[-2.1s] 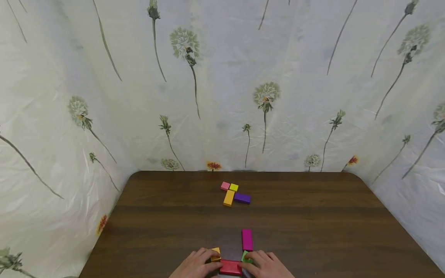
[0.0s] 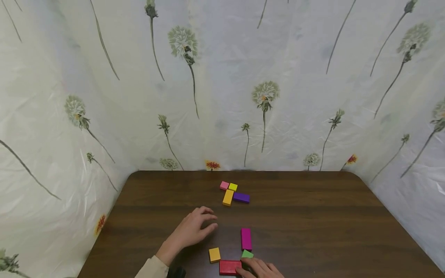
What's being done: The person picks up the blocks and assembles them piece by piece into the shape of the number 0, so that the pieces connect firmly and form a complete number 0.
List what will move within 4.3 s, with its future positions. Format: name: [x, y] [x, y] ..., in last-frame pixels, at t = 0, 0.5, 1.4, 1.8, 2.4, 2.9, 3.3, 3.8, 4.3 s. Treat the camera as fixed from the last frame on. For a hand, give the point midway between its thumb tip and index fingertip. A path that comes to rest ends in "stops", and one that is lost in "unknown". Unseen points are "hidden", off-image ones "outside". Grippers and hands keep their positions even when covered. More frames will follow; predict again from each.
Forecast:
long orange block: [228, 198] [228, 198] [229, 196] [227, 199] [225, 200] [224, 203] [225, 205] [220, 208] [215, 217]
left hand: [226, 219] [232, 201] [239, 195] [238, 197] [238, 196] [238, 199] [237, 197] [232, 200] [228, 210]

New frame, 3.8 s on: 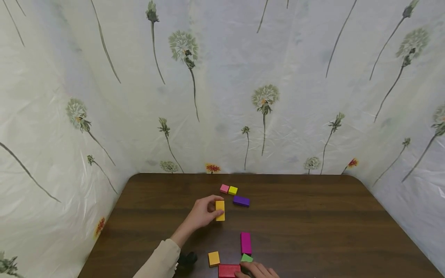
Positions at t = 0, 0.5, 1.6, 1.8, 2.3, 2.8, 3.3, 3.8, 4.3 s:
long orange block: [220, 211] [215, 221] [214, 233] [214, 233] [214, 235] [215, 238] stops
left hand: [232, 203] [227, 213] [227, 224] [226, 224] [227, 226] [227, 229] [228, 231] [227, 230] [229, 267]

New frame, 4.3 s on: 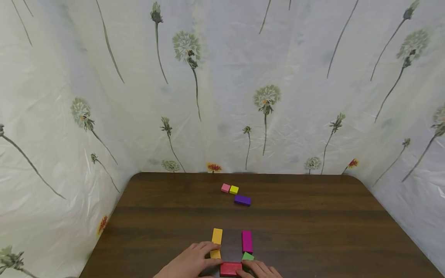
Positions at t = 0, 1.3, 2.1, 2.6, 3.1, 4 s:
left hand: [230, 265] [232, 274] stops
right hand: [244, 274] [254, 247] [257, 201] [243, 188] [239, 187] [243, 181]

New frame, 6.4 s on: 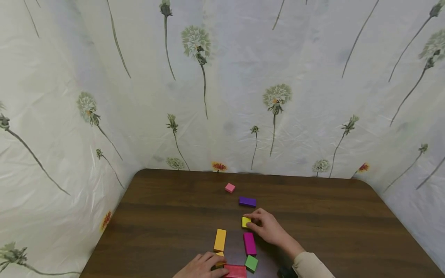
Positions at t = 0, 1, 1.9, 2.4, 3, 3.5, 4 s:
left hand: [235, 276] [235, 275] [235, 276] [235, 276] [235, 277] [226, 220] [227, 195]
right hand: [252, 216] [252, 219] [253, 218] [254, 257] [251, 277] stops

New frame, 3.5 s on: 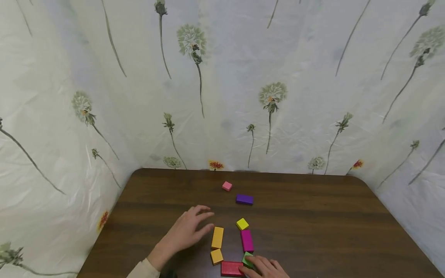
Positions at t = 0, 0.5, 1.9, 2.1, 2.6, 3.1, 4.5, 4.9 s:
small pink block: [227, 186] [227, 186] [227, 189] [227, 190] [224, 193] [222, 196] [221, 217] [221, 217]
left hand: [223, 218] [224, 193] [237, 187] [237, 189] [235, 191] [234, 192] [232, 211] [232, 212]

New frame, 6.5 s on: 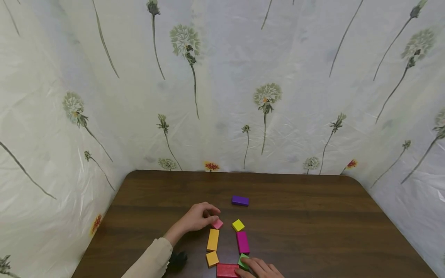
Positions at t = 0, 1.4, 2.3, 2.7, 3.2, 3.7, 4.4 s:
long purple block: [241, 201] [241, 201] [241, 201] [240, 200] [239, 201] [235, 201] [229, 209]
left hand: [228, 214] outside [228, 277] [228, 277] stops
right hand: [243, 275] [244, 275] [256, 198] [250, 197] [251, 198] [247, 197] [242, 204]

